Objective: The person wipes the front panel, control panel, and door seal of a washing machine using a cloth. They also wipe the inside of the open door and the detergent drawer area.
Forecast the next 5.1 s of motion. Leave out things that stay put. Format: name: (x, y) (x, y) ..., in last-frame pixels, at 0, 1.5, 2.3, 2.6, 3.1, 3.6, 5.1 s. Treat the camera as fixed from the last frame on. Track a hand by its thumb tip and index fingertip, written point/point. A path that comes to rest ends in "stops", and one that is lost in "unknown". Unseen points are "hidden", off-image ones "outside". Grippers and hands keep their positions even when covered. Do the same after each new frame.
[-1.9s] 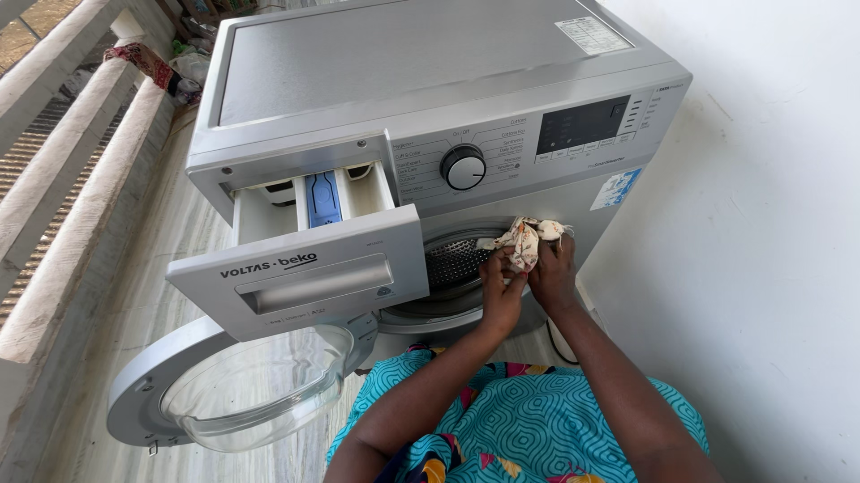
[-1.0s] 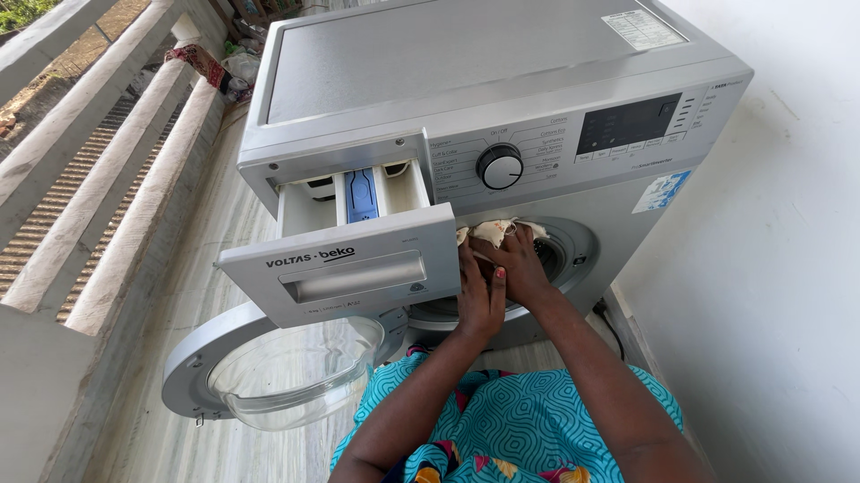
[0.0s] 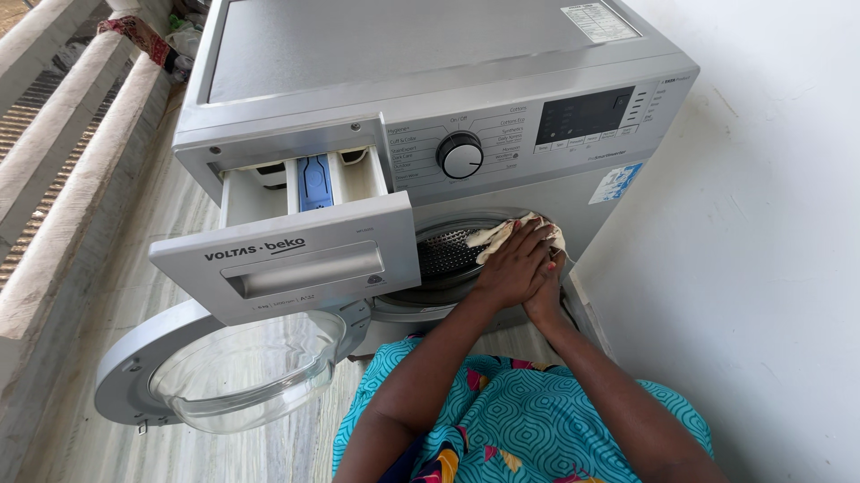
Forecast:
cream floral cloth: (519, 235) (500, 230) (543, 262) (539, 252) (518, 291) (379, 329) (555, 306)
left hand: (550, 264)/(547, 243) (517, 258)/(495, 221) (543, 291)/(528, 267) (517, 275)/(509, 249) (496, 316)/(503, 287) (431, 309)/(427, 280) (565, 295)/(567, 252)
right hand: (513, 267)/(526, 241) (476, 274)/(480, 237) (535, 272)/(535, 263) (518, 266)/(538, 247) (452, 312)/(465, 286) (382, 341)/(381, 314) (550, 296)/(547, 278)

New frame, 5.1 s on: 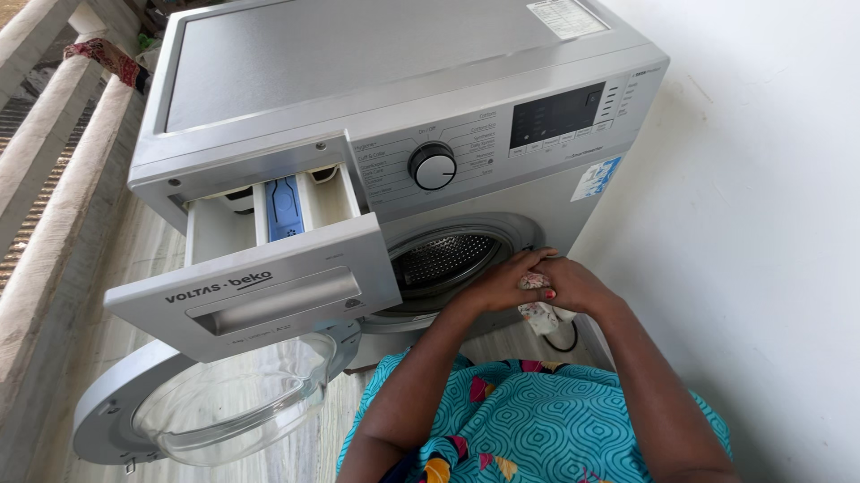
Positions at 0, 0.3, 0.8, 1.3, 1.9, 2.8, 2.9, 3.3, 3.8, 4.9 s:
cream floral cloth: (542, 306) (560, 199) (537, 145) (606, 136) (542, 137) (583, 220) (601, 190) (558, 151) (424, 142) (433, 65)
left hand: (550, 294)/(550, 251) (513, 234)/(534, 221) (516, 199)/(505, 157) (560, 207)/(557, 163) (522, 207)/(508, 154) (513, 197)/(526, 175) (516, 198)/(529, 175) (488, 216)/(496, 203) (415, 225)/(370, 182) (437, 207)/(435, 170)
right hand: (536, 296)/(532, 278) (574, 216)/(578, 199) (512, 180)/(536, 155) (566, 151)/(608, 135) (500, 167)/(525, 128) (596, 184)/(574, 183) (616, 168)/(598, 159) (510, 181)/(534, 140) (383, 188)/(379, 142) (415, 66)/(433, 72)

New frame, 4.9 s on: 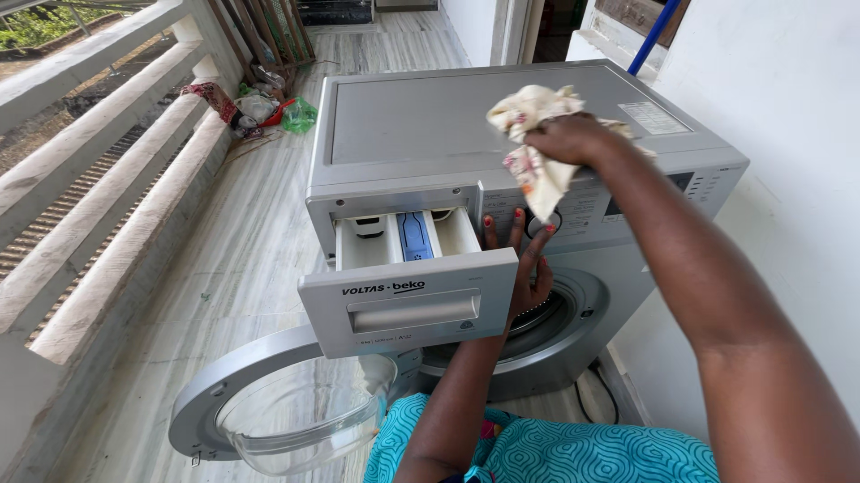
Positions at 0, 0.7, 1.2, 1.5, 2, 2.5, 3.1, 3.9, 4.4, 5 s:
cream floral cloth: (540, 138) (572, 161) (671, 219) (643, 249) (651, 253) (563, 253) (592, 266) (665, 268) (604, 252) (596, 274)
left hand: (536, 260)/(546, 226) (534, 254)/(546, 225) (598, 291)/(611, 269) (657, 313)/(660, 268) (619, 276)/(642, 254) (525, 285)/(532, 261) (569, 296)/(581, 271) (625, 308)/(649, 279) (562, 292)/(574, 267) (581, 279)/(566, 269)
right hand: (527, 137)/(536, 144) (580, 159)/(599, 171) (623, 224)/(646, 196) (610, 267)/(626, 240) (638, 271)/(657, 247) (540, 274)/(547, 251) (575, 282)/(591, 260) (652, 277)/(661, 266) (613, 260)/(617, 244) (619, 304)/(613, 289)

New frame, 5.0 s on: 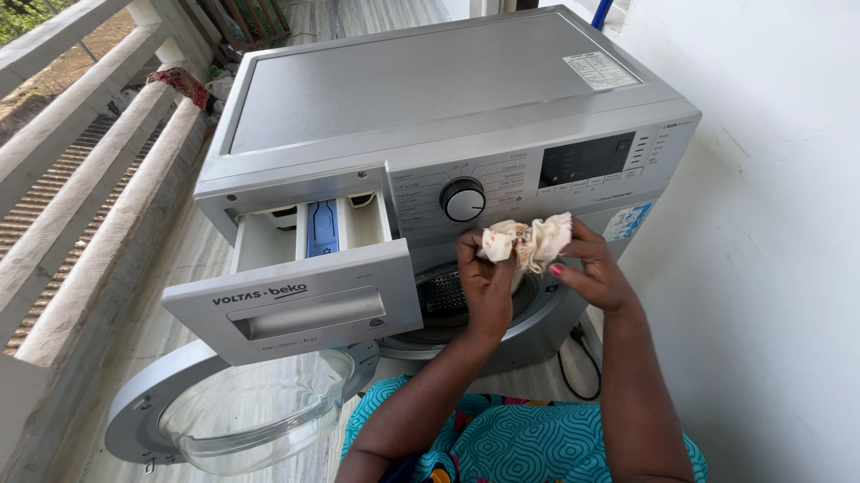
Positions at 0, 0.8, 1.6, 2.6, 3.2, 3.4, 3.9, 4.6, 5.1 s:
cream floral cloth: (528, 243) (556, 235) (479, 235) (576, 231) (425, 246) (434, 251) (520, 259) (545, 262) (458, 260)
left hand: (511, 250)/(493, 241) (520, 256)/(534, 251) (445, 259)/(457, 244) (528, 257)/(552, 238) (405, 273)/(393, 249) (419, 291)/(404, 269) (519, 295)/(517, 263) (526, 312)/(535, 273) (437, 330)/(422, 295)
right hand: (555, 272)/(550, 256) (609, 239)/(601, 230) (506, 237)/(503, 232) (584, 233)/(593, 227) (402, 299)/(402, 260) (413, 289)/(414, 268) (522, 274)/(532, 261) (528, 285)/(548, 263) (423, 302)/(419, 282)

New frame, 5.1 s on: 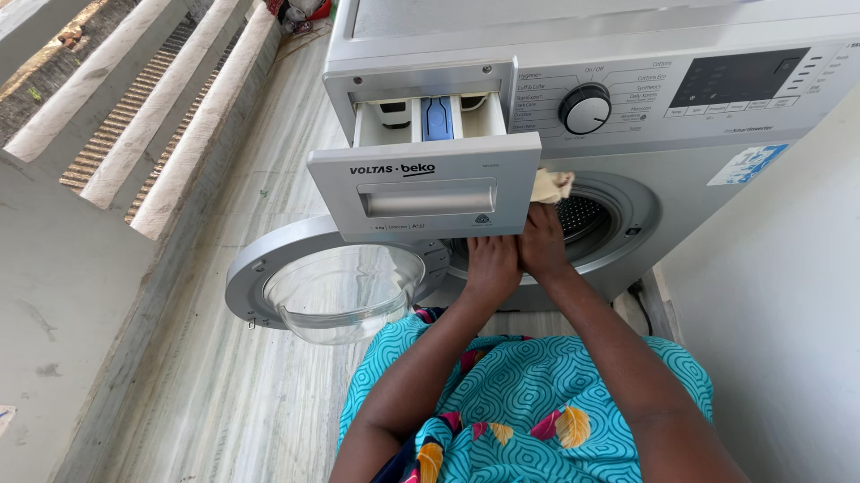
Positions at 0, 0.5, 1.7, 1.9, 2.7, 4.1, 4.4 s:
cream floral cloth: (551, 186) hidden (660, 223) (632, 197) (533, 189) (572, 192) (533, 186)
left hand: (512, 256)/(504, 219) (509, 257)/(472, 221) (618, 261)/(634, 231) (599, 252)/(609, 212) (489, 249)/(478, 213) (543, 227)/(548, 186) (516, 238)/(493, 204)
right hand: (508, 224)/(509, 202) (480, 236)/(477, 225) (622, 252)/(639, 221) (606, 237)/(615, 201) (490, 228)/(488, 208) (558, 219)/(565, 189) (502, 228)/(495, 212)

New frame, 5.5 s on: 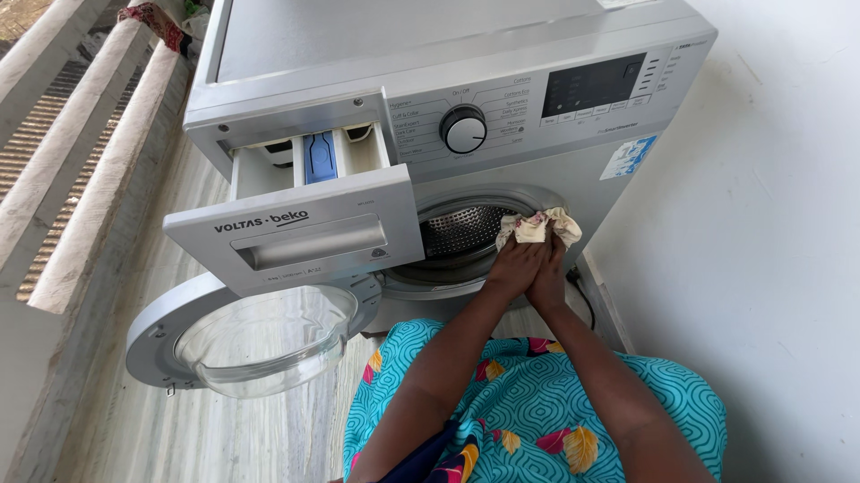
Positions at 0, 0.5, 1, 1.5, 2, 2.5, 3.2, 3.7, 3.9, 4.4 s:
cream floral cloth: (539, 228) (492, 276) (384, 309) (420, 283) (454, 258) (509, 226) (492, 224) (475, 234) (464, 243) hidden
left hand: (535, 262)/(546, 239) (474, 292)/(484, 268) (421, 281)/(413, 267) (432, 259)/(425, 244) (456, 281)/(449, 259) (531, 241)/(517, 211) (471, 215)/(482, 210) (450, 229)/(450, 228) (443, 248)/(438, 241) (386, 280)/(382, 269)
right hand: (518, 262)/(547, 227) (480, 292)/(504, 268) (398, 291)/(390, 299) (424, 257)/(428, 250) (463, 288)/(457, 266) (512, 268)/(513, 228) (513, 237)/(504, 237) (509, 215)/(491, 205) (479, 216)/(464, 209) (371, 272)/(366, 252)

